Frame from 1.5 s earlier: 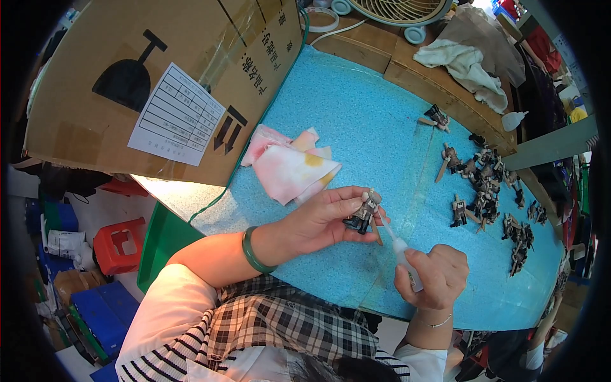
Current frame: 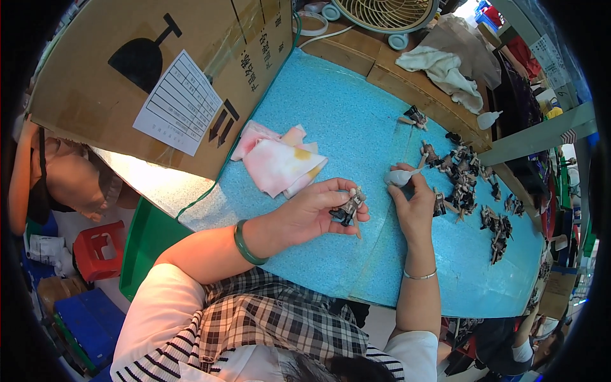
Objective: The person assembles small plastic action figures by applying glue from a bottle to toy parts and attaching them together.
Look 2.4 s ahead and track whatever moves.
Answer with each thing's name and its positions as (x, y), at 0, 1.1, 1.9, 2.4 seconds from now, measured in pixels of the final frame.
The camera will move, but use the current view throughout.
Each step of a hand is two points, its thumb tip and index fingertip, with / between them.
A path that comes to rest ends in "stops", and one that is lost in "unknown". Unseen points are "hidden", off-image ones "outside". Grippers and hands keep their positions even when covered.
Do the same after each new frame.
small dark plastic action figure: (347, 209) (356, 225) (355, 227) (351, 226)
left hand: (347, 192)/(358, 190) (356, 211)/(360, 215) (358, 226)/(358, 218) (355, 225)/(354, 218)
right hand: (397, 187)/(403, 171) (371, 216)/(368, 211) (366, 224)/(365, 216) (363, 222)/(363, 216)

